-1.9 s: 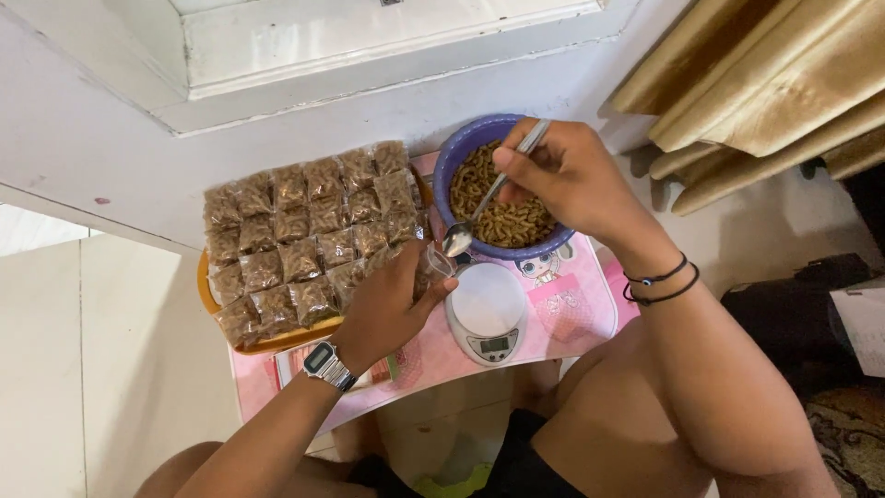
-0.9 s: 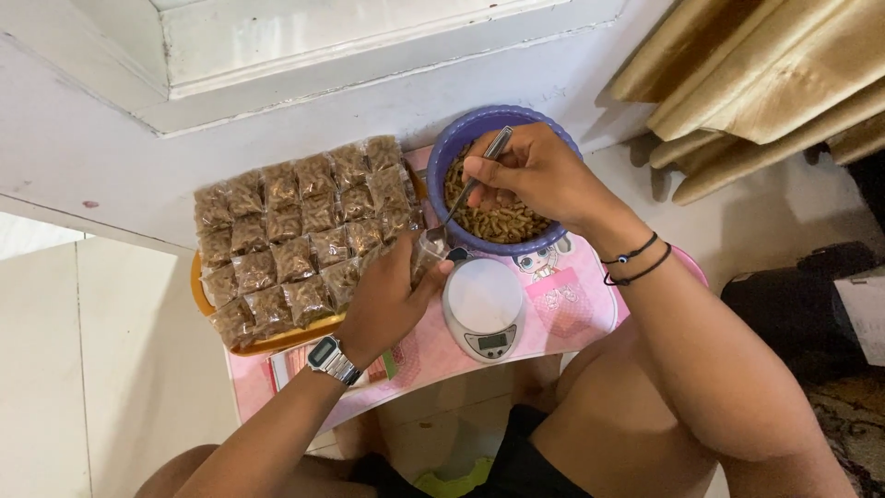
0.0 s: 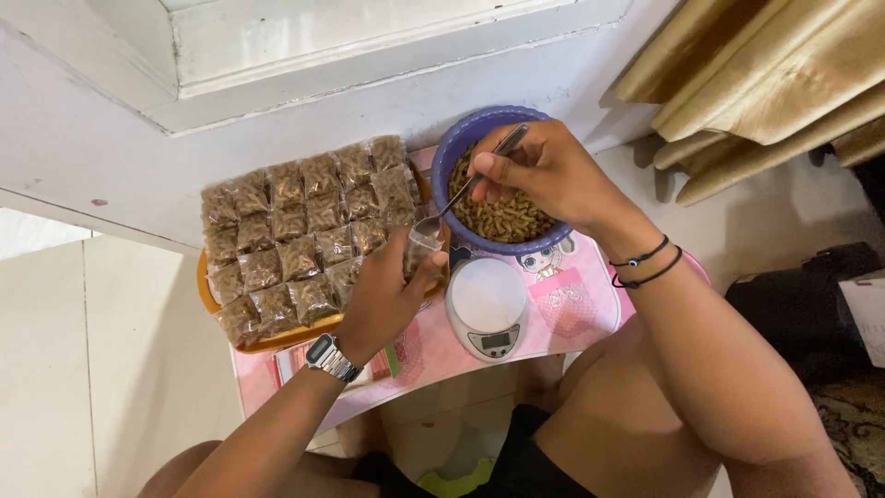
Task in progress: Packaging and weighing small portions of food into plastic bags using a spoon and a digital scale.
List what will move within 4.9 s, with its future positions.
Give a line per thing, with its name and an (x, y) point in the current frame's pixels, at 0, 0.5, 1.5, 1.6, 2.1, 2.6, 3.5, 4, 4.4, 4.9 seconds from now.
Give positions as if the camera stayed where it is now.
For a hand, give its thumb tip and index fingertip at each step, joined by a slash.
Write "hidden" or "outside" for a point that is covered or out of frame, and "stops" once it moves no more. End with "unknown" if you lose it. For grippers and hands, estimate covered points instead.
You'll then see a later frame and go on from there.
metal spoon: (470, 183) (472, 186) (494, 154) (494, 150) (497, 201) hidden hidden hidden hidden (416, 231)
small clear plastic snack bag: (423, 249) (426, 254) (410, 254) (409, 254) (422, 267) (426, 275) (412, 272) (393, 251) (390, 251) (414, 268)
left hand: (440, 252)/(425, 237) (451, 267)/(432, 244) (440, 274)/(408, 241) (434, 276)/(409, 241) (403, 243)/(419, 237) (416, 253)/(425, 263) (403, 250)/(416, 257) (412, 274)/(386, 210) (403, 268)/(369, 207) (417, 297)/(404, 217)
right hand: (472, 156)/(466, 173) (480, 144)/(478, 170) (503, 137)/(499, 143) (510, 120)/(504, 140) (525, 234)/(515, 225) (437, 236)/(434, 244) (413, 248)/(416, 254) (419, 228)/(413, 231) (426, 233)/(419, 234) (415, 289)/(419, 261)

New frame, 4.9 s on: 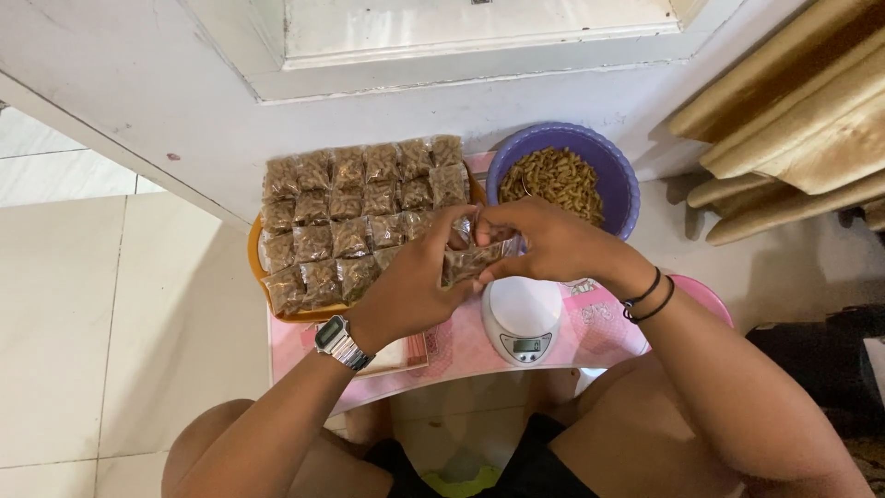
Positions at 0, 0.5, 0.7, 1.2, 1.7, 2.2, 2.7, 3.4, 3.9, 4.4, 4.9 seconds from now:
small clear plastic snack bag: (480, 257) (486, 262) (500, 277) (524, 301) (524, 303) (522, 304) (470, 223) (455, 246) (475, 273) (480, 272) (482, 256)
left hand: (478, 286)/(477, 208) (483, 290)/(482, 220) (481, 297)/(479, 219) (468, 288)/(470, 226) (468, 287)/(472, 233) (466, 289)/(470, 240) (465, 249)/(456, 249) (459, 240)/(459, 254) (481, 268)/(471, 277) (493, 266)/(487, 276) (484, 255)/(477, 268)
right hand: (477, 278)/(483, 252) (480, 287)/(481, 261) (500, 284)/(512, 276) (517, 286)/(521, 271) (511, 295)/(499, 283) (514, 291)/(505, 293) (499, 217)/(493, 201) (486, 209)/(483, 198) (477, 258)/(482, 275) (482, 251)/(492, 273) (498, 245)/(513, 260)

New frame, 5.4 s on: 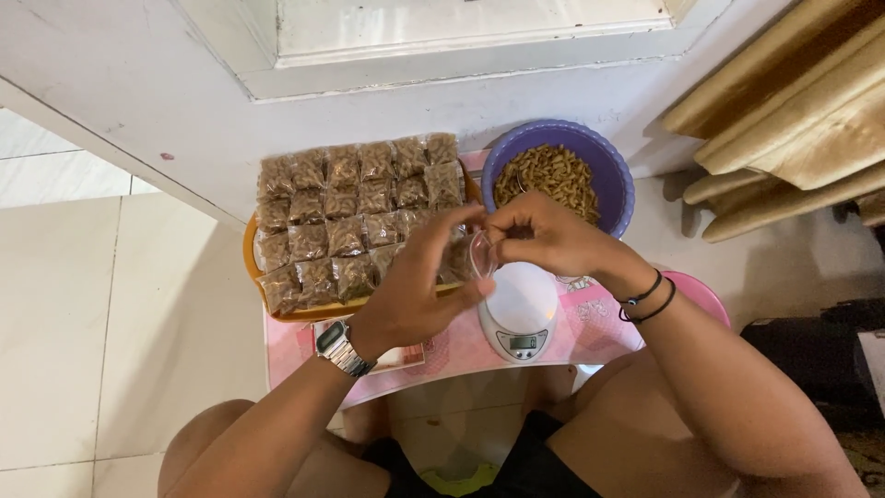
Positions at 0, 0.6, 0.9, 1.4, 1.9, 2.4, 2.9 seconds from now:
metal spoon: hidden hidden hidden (539, 212) (533, 179) (564, 160) (540, 173)
small clear plastic snack bag: (472, 256) (474, 256) (469, 244) (466, 248) (458, 247) (464, 250) (459, 243)
left hand: (492, 286)/(482, 217) (504, 288)/(478, 230) (486, 268)/(475, 231) (490, 276)/(470, 227) (485, 262)/(461, 221) (471, 264)/(454, 215) (476, 261)/(453, 221)
right hand: (489, 250)/(510, 266) (492, 245)/(507, 260) (492, 211)/(488, 235) (556, 232)/(550, 239) (568, 211)/(527, 178) (615, 100)/(576, 138) (586, 118)/(551, 155)

